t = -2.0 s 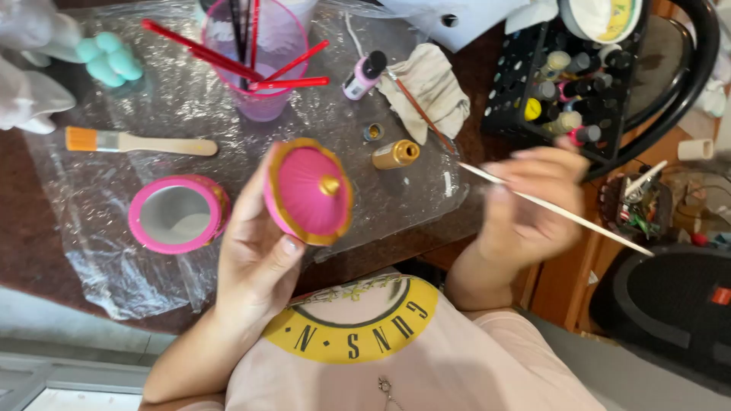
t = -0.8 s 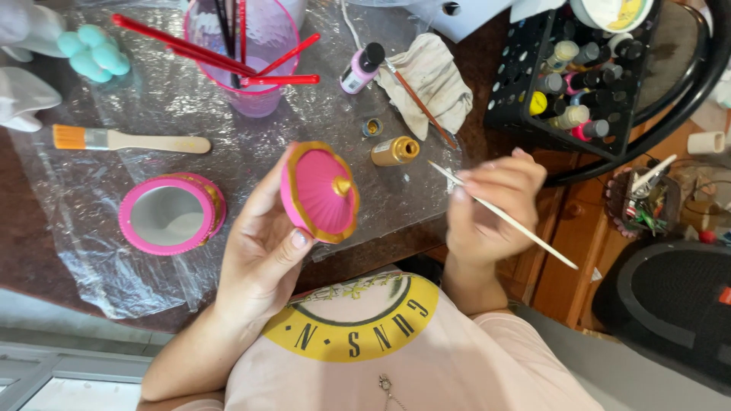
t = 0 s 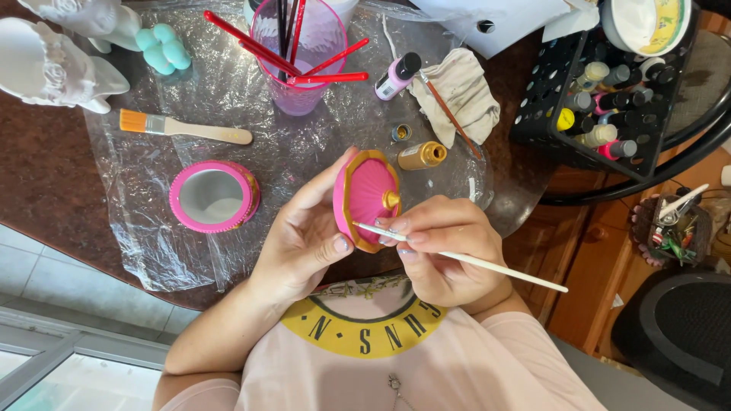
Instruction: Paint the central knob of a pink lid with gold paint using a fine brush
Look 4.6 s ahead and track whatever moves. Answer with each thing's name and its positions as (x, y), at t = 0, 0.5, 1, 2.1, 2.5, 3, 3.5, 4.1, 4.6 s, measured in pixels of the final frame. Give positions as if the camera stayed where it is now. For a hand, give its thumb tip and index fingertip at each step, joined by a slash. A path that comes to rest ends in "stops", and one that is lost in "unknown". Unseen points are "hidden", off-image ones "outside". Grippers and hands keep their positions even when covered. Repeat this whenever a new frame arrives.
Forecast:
fine white-handled paintbrush: (460, 257) (459, 254) (463, 257) (462, 248) (467, 255) (470, 260) (473, 267) (488, 266) (477, 269)
right hand: (407, 248)/(416, 243) (406, 244)/(414, 238) (408, 248)/(418, 243) (407, 241)/(411, 234) (412, 249)/(420, 242) (410, 252)/(418, 249) (407, 267)/(416, 260) (422, 269)/(430, 262) (410, 270)/(424, 262)

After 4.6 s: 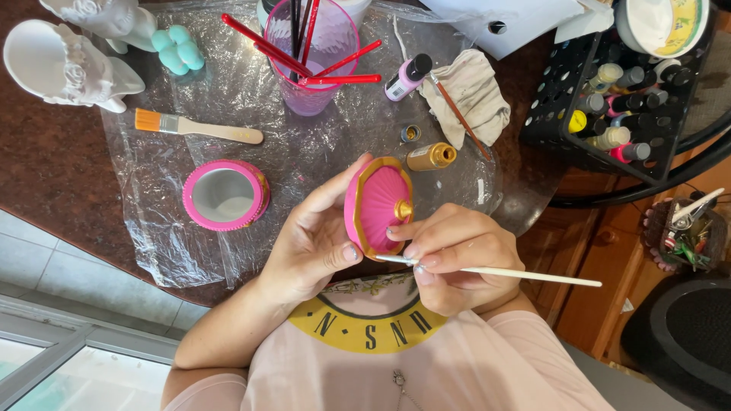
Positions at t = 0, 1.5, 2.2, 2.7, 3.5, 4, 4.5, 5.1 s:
pink lid with gold rim and knob: (378, 208) (381, 211) (377, 209) (378, 210) (378, 220) (388, 225) (389, 267) (354, 191)
fine white-handled paintbrush: (487, 271) (492, 271) (478, 275) (486, 274) (471, 224) (456, 221) (593, 254) (525, 196)
left hand: (357, 252)/(364, 165) (356, 254)/(367, 167) (355, 252)/(365, 166) (355, 253)/(367, 164) (361, 267)/(359, 170) (384, 294)/(380, 182) (352, 326)/(398, 208) (340, 225)/(338, 165)
right hand: (418, 270)/(433, 263) (426, 273)/(439, 268) (415, 274)/(427, 267) (421, 272)/(432, 268) (412, 250)/(448, 223) (407, 249)/(431, 224) (584, 266)/(548, 236) (493, 179)/(485, 176)

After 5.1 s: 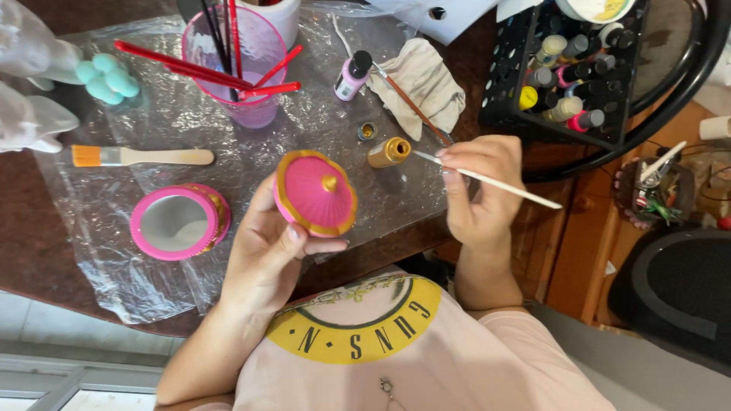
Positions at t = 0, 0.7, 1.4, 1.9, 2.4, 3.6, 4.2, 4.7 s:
pink lid with gold rim and knob: (315, 194) (333, 197) (346, 202) (351, 212) stops
fine white-handled paintbrush: (485, 179) (455, 185) (503, 211) (476, 260) (452, 264) (446, 266) (455, 269) (471, 267)
left hand: (302, 232)/(298, 169) (325, 238)/(313, 167) (338, 250)/(332, 167) (336, 269)/(335, 172) (338, 271)/(337, 173) (338, 272)/(339, 174) (336, 272)/(338, 178) (336, 270)/(336, 179)
right hand: (451, 166)/(444, 163) (430, 164)/(425, 161) (460, 218)/(466, 215) (424, 264)/(430, 253) (408, 267)/(413, 256) (399, 264)/(405, 256) (405, 264)/(414, 259) (415, 264)/(425, 264)

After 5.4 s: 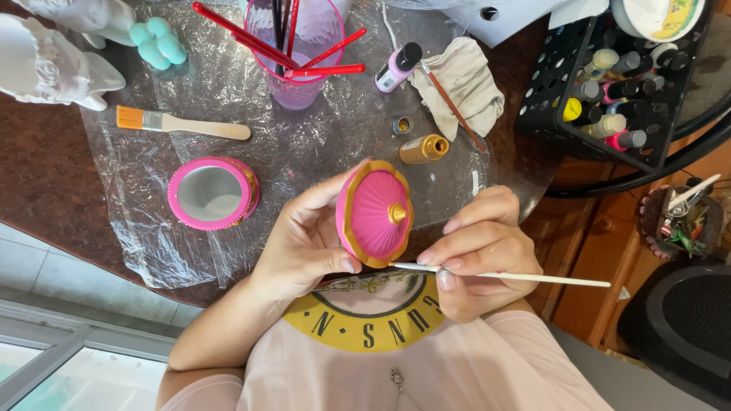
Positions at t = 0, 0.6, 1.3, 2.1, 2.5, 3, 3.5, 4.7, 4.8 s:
pink lid with gold rim and knob: (375, 213) (374, 212) (371, 208) (366, 204) (365, 205) (364, 204) (366, 205) (354, 192) (354, 193)
fine white-handled paintbrush: (499, 275) (496, 272) (520, 266) (473, 246) (464, 247) (464, 248) (467, 248) (516, 216) (501, 209)
left hand: (354, 264)/(362, 172) (354, 264)/(360, 171) (346, 253)/(355, 172) (347, 227)/(363, 175) (345, 229)/(362, 174) (345, 229)/(362, 173) (344, 230)/(363, 173) (338, 226)/(339, 164) (339, 230)/(335, 164)
right hand: (446, 267)/(453, 267) (441, 262)/(452, 263) (481, 264)/(470, 255) (405, 251)/(419, 247) (399, 252)/(414, 248) (397, 252)/(413, 248) (400, 254)/(416, 250) (467, 177)/(472, 186) (463, 168)/(462, 175)

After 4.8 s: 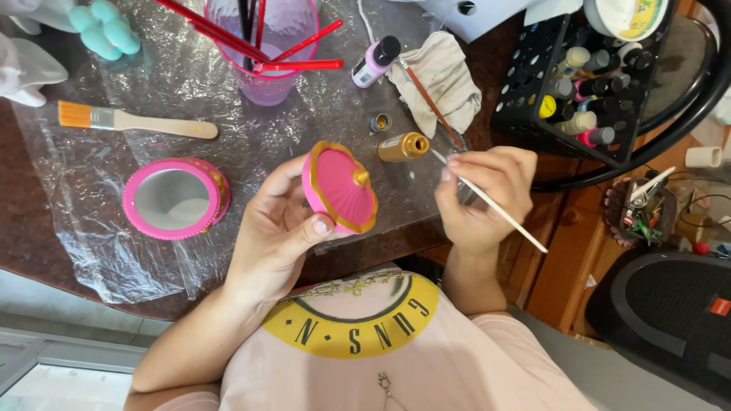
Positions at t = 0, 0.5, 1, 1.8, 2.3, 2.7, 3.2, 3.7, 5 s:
pink lid with gold rim and knob: (340, 187) (345, 190) (351, 189) (349, 207) (351, 215) stops
fine white-handled paintbrush: (489, 201) (466, 191) (523, 231) (518, 259) (478, 280) (482, 278) (469, 277) (486, 275) (491, 273)
left hand: (326, 226)/(320, 158) (331, 227)/(326, 161) (333, 221)/(336, 161) (314, 248)/(342, 167) (311, 254)/(347, 171) (312, 257)/(353, 174) (313, 255)/(350, 175) (316, 253)/(349, 175) (319, 254)/(347, 175)
right hand: (450, 161)/(450, 168) (440, 152)/(432, 155) (470, 207)/(481, 212) (435, 267)/(441, 257) (405, 278)/(414, 271) (412, 277)/(419, 271) (399, 275)/(409, 273) (415, 276)/(422, 271) (419, 277)/(428, 274)

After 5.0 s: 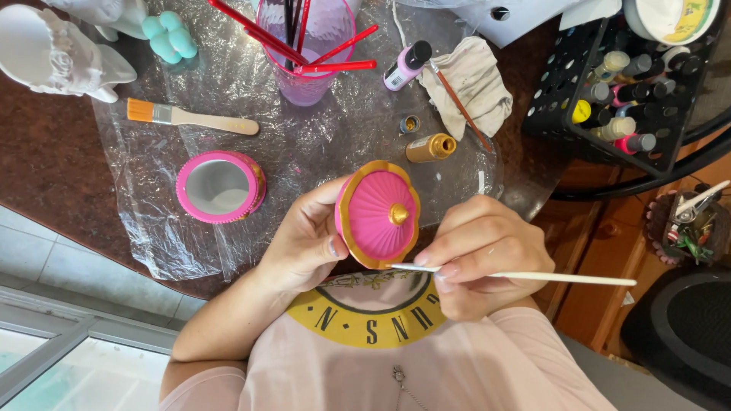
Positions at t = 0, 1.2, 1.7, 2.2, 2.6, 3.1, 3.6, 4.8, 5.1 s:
pink lid with gold rim and knob: (377, 215) (375, 216) (380, 230) (383, 230) (382, 230) (382, 229) (381, 230) (378, 229) (370, 220)
fine white-handled paintbrush: (511, 275) (521, 262) (546, 263) (517, 295) (520, 293) (535, 293) (529, 268) stops
left hand: (343, 248)/(374, 175) (341, 249)/(371, 182) (354, 287)/(369, 176) (358, 291)/(370, 176) (356, 291)/(371, 176) (356, 290)/(370, 176) (357, 289)/(370, 176) (350, 287)/(367, 176) (342, 277)/(357, 167)
right hand: (438, 275)/(448, 273) (453, 257)/(457, 259) (492, 254)/(492, 249) (476, 273)/(471, 263) (479, 270)/(472, 263) (486, 275)/(475, 280) (472, 256)/(487, 254) (480, 247)/(495, 245) (479, 245)/(499, 250)

